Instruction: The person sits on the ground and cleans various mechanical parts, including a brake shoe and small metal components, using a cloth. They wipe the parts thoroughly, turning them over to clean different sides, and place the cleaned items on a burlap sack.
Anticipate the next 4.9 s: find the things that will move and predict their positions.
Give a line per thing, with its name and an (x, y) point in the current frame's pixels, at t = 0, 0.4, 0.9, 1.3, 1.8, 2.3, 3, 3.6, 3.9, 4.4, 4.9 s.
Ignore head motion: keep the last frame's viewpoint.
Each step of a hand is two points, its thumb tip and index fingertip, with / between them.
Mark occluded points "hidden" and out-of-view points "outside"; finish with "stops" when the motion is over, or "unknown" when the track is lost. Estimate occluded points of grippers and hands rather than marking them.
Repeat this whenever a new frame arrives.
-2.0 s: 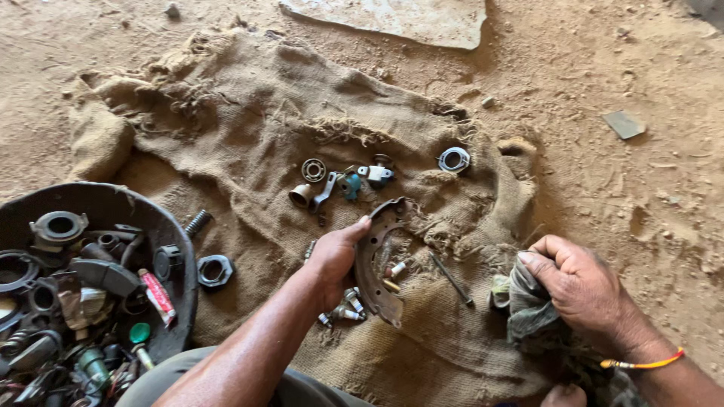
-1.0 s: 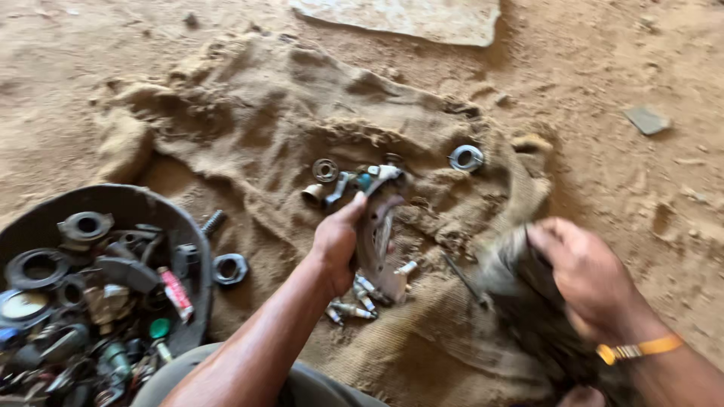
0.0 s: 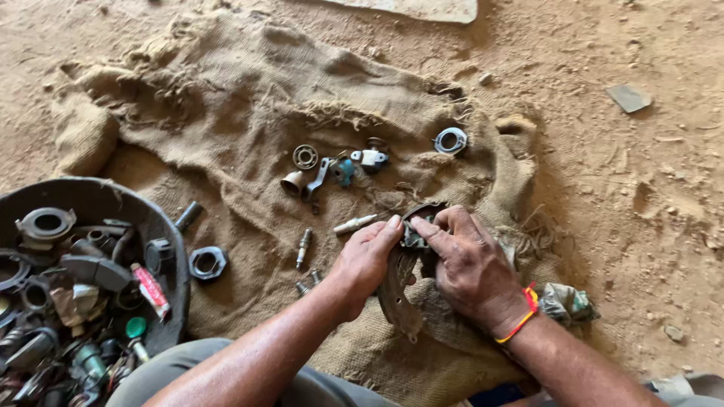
curved metal brake shoe with lever: (395, 277) (386, 269) (373, 245) (389, 243) (395, 246) (379, 279) (385, 274) (387, 273) (376, 241) (410, 241) (378, 249)
camouflage cloth rag: (526, 283) (507, 278) (490, 276) (484, 276) (484, 272) (428, 259) (509, 274) (500, 256) (470, 279) (437, 306) (513, 286)
left hand: (396, 220)/(407, 242) (387, 212)/(399, 240) (363, 200)/(380, 221) (375, 212)/(391, 235) (385, 216)/(396, 244) (383, 212)/(402, 235) (383, 214)/(389, 242) (389, 218)/(399, 237) (365, 197)/(380, 216) (395, 218)/(414, 222) (377, 223)/(385, 245)
right hand: (448, 254)/(417, 221) (429, 270)/(399, 244) (418, 298)/(384, 283) (403, 285)/(386, 268) (414, 291)/(394, 278) (443, 221)/(444, 211) (427, 265)/(405, 223) (432, 251)/(409, 216) (457, 241)/(451, 236) (408, 258)/(399, 257) (505, 216)/(491, 217)

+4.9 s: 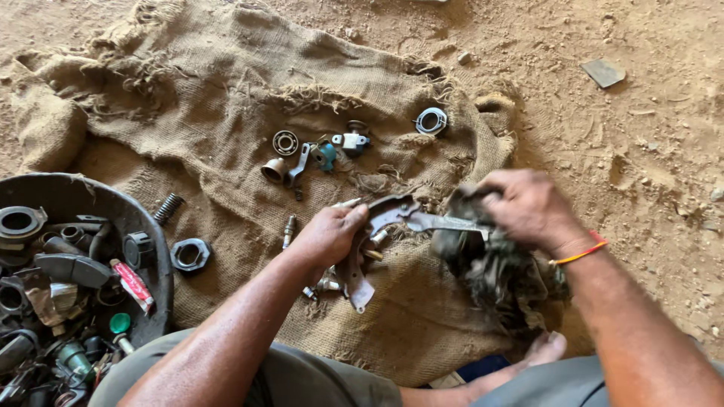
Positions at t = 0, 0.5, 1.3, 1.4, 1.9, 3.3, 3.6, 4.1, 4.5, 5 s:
curved metal brake shoe with lever: (364, 235) (367, 219) (381, 237) (384, 234) (374, 238) (372, 220) (365, 245) (374, 247) (369, 244) (376, 242)
camouflage cloth rag: (496, 266) (482, 231) (477, 240) (481, 240) (469, 247) (443, 261) (401, 265) (541, 199) (525, 201) (525, 201)
long thin metal nail: hidden (433, 226) (433, 226) (433, 226) (433, 226) (433, 226) (433, 226) (433, 226) (416, 219) (395, 210)
left hand: (362, 210)/(370, 231) (357, 219)/(375, 226) (379, 223)/(394, 235) (380, 219)/(396, 233) (370, 215)/(386, 221) (367, 209)/(380, 214) (371, 225)/(383, 237) (365, 226)/(385, 242) (362, 199)/(382, 230) (388, 253)/(384, 259)
right hand: (487, 198)/(473, 199) (510, 158)/(498, 149) (413, 251)/(413, 239) (410, 247)/(410, 234) (400, 264)/(392, 259) (374, 299)/(366, 297) (413, 243)/(398, 249) (473, 202)/(470, 205) (434, 223)/(441, 216) (404, 218)/(402, 208)

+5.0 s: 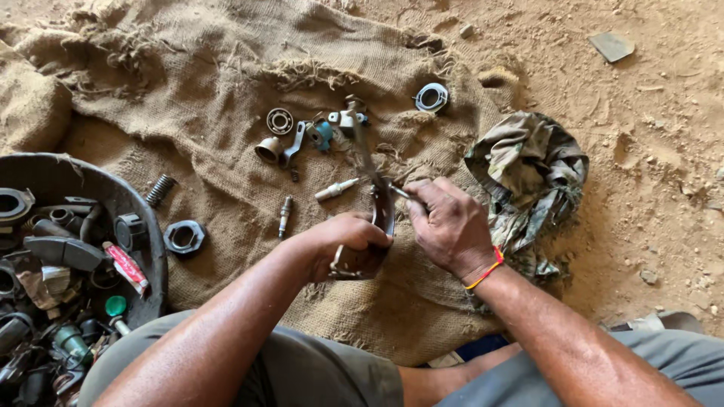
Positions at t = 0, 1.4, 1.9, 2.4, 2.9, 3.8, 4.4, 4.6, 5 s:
curved metal brake shoe with lever: (380, 226) (400, 217) (408, 207) (346, 210) (350, 214) (367, 221) (368, 221) (362, 216) (359, 221)
long thin metal nail: (402, 193) hidden hidden (408, 213) (415, 201) (404, 226) (401, 226) (388, 230) (384, 231)
left hand: (392, 237)/(388, 243) (389, 171)/(391, 158) (428, 289)/(448, 229) (307, 186)/(302, 174) (316, 189)/(314, 175) (352, 197)/(343, 178) (358, 198)/(349, 180) (356, 198)/(351, 179) (358, 168)/(362, 177)
right hand: (410, 201)/(409, 191) (402, 240)/(409, 239) (398, 265)/(403, 238) (416, 218)/(413, 211) (419, 201)/(422, 198) (406, 227)/(404, 222) (397, 224)/(397, 223) (391, 229)/(389, 228) (392, 232)/(394, 229)

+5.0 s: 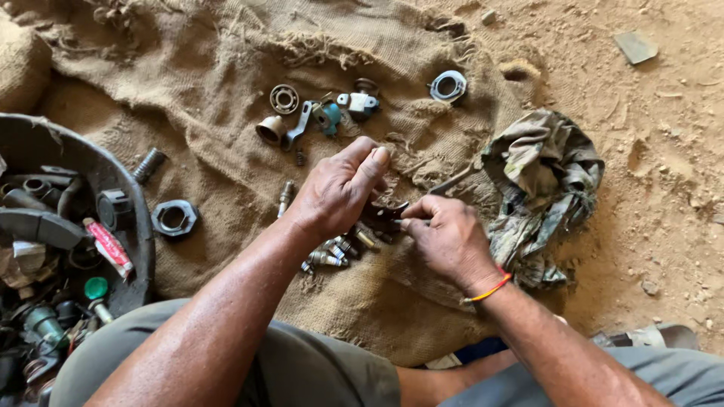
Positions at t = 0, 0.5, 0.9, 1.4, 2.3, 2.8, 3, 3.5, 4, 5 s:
curved metal brake shoe with lever: (379, 210) (373, 209) (368, 203) (372, 203) (373, 212) (373, 217) (375, 216) (375, 216) (377, 215) (398, 200)
long thin metal nail: (399, 222) (416, 217) (404, 222) (414, 202) (403, 222) (433, 211) (421, 213) (400, 226) (411, 224) (415, 202)
left hand: (385, 152)/(384, 163) (373, 149)/(393, 167) (370, 155)/(384, 163) (369, 151)/(384, 158) (376, 144)/(390, 168) (359, 132)/(376, 155) (370, 137)/(390, 162) (368, 141)/(387, 163) (375, 139)/(393, 162) (374, 208)/(378, 206)
right hand: (408, 223)/(410, 219) (405, 219)/(400, 218) (406, 216)/(402, 212) (401, 211)/(398, 205) (415, 222)/(413, 219) (440, 207)/(437, 206) (431, 212)/(432, 209) (410, 229)/(410, 226) (420, 221)/(418, 217) (420, 205)/(421, 201)

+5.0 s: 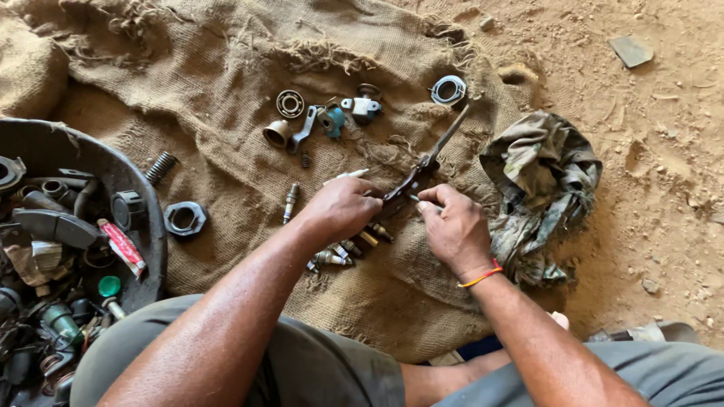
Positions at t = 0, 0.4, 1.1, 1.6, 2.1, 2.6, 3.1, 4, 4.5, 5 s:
curved metal brake shoe with lever: (398, 198) (400, 194) (401, 191) (403, 188) (405, 195) (406, 202) (412, 199) (407, 188) (394, 185) (402, 179)
camouflage cloth rag: (541, 183) (541, 183) (541, 183) (541, 183) (541, 183) (541, 183) (549, 179) (537, 175) (519, 169) (523, 177)
long thin metal nail: (415, 199) (396, 209) (388, 214) (394, 209) (403, 213) (453, 275) stops
left hand: (375, 206)/(379, 204) (382, 190)/(377, 207) (381, 176)/(381, 203) (383, 171)/(380, 199) (385, 180)/(381, 207) (390, 182)/(380, 200) (394, 192)/(393, 197) (383, 175)/(374, 183) (376, 173)/(364, 184) (377, 170)/(368, 183)
right hand: (420, 203)/(422, 199) (406, 210)/(402, 207) (397, 209)/(389, 207) (402, 203)/(394, 203) (408, 207)/(404, 205) (484, 234)/(497, 215) (475, 178)/(472, 175) (467, 191)/(467, 181) (420, 197)/(411, 183) (397, 221)/(387, 202)

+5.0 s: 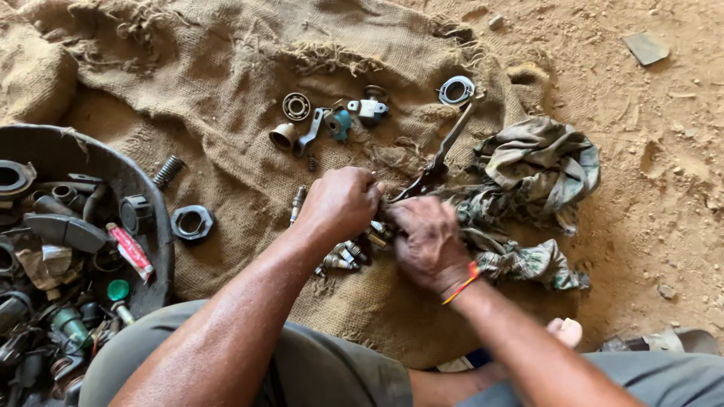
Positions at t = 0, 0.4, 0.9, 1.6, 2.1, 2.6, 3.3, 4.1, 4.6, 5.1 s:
curved metal brake shoe with lever: (409, 192) (412, 191) (398, 204) (361, 197) (378, 193) (371, 190) (376, 207) (377, 201) stops
camouflage cloth rag: (534, 192) (527, 191) (538, 189) (492, 191) (502, 192) (497, 200) (508, 198) (519, 182) stops
left hand: (385, 184)/(375, 196) (389, 183)/(375, 193) (378, 174)/(363, 184) (357, 146)/(365, 166) (361, 150)/(363, 170) (363, 142)/(364, 161) (345, 131)/(341, 161) (348, 170)/(312, 155) (349, 172)/(315, 163) (349, 174)/(317, 168)
right hand: (404, 234)/(394, 215) (391, 228)/(388, 217) (468, 203)/(468, 210) (371, 179)/(367, 161) (420, 221)/(404, 206) (385, 201)/(374, 185) (532, 206)/(524, 188) (406, 161)/(437, 136) (401, 176)/(432, 146) (390, 208)/(421, 172)

